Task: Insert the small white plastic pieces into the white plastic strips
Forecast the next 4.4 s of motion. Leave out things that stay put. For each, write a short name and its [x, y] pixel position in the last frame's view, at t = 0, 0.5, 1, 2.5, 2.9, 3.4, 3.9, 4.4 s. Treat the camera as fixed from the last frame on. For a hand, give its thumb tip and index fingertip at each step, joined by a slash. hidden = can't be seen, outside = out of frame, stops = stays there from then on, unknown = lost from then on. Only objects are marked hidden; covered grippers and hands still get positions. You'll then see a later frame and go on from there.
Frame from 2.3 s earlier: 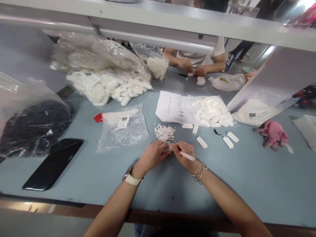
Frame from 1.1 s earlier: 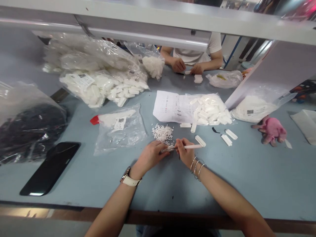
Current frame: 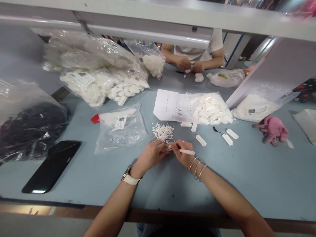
pink-handled tweezers: [184, 151] [180, 160] [188, 150] [189, 152] [187, 151] [187, 150] [183, 154] [188, 147]
right hand: [172, 144]/[175, 151] [167, 149]/[171, 155] [176, 141]/[176, 149] [176, 143]/[176, 151] [174, 143]/[175, 151] [175, 142]/[176, 150] [171, 146]/[174, 153] [176, 140]/[176, 149]

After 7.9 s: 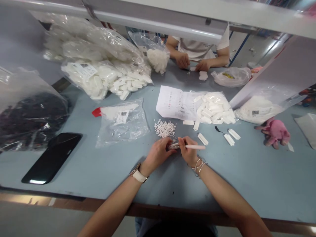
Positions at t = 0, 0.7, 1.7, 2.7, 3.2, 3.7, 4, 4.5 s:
pink-handled tweezers: [192, 146] [188, 146] [192, 146] [186, 146] [186, 148] [190, 145] [185, 146] [190, 147]

